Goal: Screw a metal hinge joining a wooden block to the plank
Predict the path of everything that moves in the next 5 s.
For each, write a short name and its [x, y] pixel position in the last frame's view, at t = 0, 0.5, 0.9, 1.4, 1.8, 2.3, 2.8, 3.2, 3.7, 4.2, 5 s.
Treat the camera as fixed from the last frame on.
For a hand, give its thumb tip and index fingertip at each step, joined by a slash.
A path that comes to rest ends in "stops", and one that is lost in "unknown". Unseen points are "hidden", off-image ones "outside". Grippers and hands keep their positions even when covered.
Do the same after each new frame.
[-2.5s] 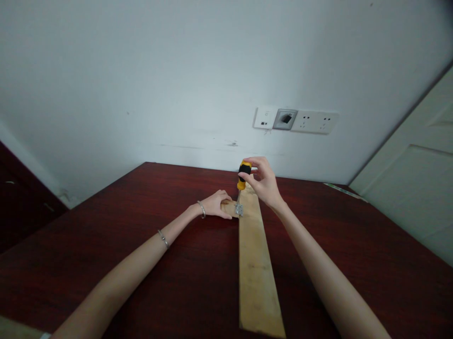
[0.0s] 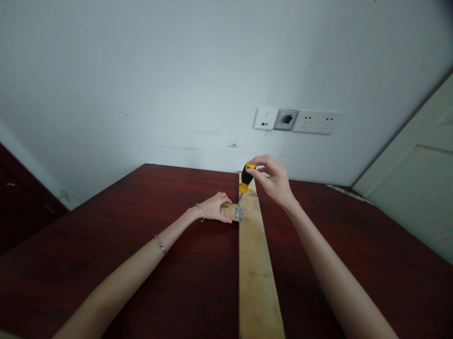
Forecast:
right hand: [249, 170]/[248, 166] [245, 176]/[244, 162] [251, 175]/[244, 160] [247, 175]/[242, 164] [245, 175]/[245, 165] [247, 172]/[246, 157] [244, 177]/[244, 158] [242, 176]/[245, 158] [245, 177]/[243, 160] [242, 177]/[242, 163] [239, 178]/[241, 164]

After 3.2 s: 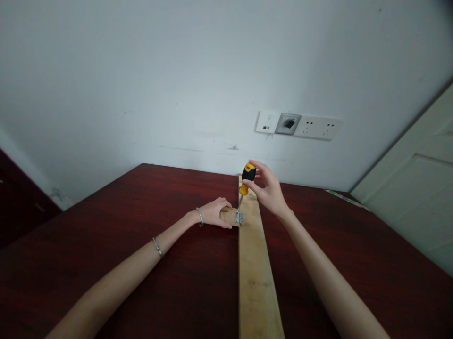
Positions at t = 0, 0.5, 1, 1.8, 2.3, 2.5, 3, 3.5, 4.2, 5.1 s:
yellow and black screwdriver: [245, 186] [245, 187] [244, 188] [243, 190] [245, 188] [247, 188] [257, 191] [254, 192] [250, 193] [250, 193]
right hand: [245, 181]/[248, 162] [247, 182]/[247, 164] [244, 181]/[245, 167] [242, 182]/[244, 168] [243, 181]/[246, 166] [245, 179]/[249, 164] [261, 183]/[266, 167] [257, 184]/[263, 166] [252, 187]/[254, 169] [255, 185]/[256, 165]

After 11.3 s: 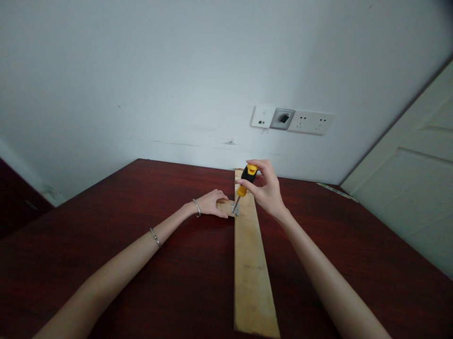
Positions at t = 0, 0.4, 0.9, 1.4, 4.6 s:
yellow and black screwdriver: [244, 186] [245, 186] [259, 177] [274, 171] [267, 162]
long wooden plank: [250, 251] [250, 251] [250, 251] [250, 251] [249, 238]
left hand: [227, 219]/[229, 202] [227, 219]/[229, 203] [226, 220]/[229, 203] [224, 217]/[229, 196] [241, 180]/[241, 176]
right hand: [240, 180]/[245, 164] [241, 180]/[247, 164] [257, 169]/[267, 153] [274, 162]/[289, 142] [272, 146]/[272, 144]

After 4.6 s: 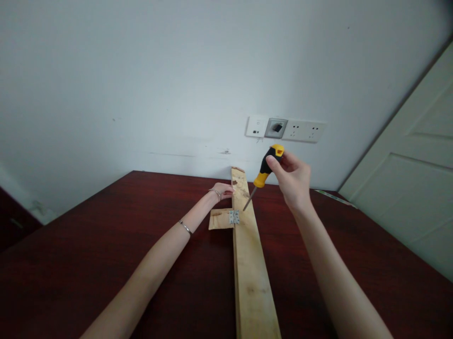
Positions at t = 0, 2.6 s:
yellow and black screwdriver: [263, 174] [246, 183]
right hand: [267, 158]/[267, 155] [246, 172]/[247, 162]

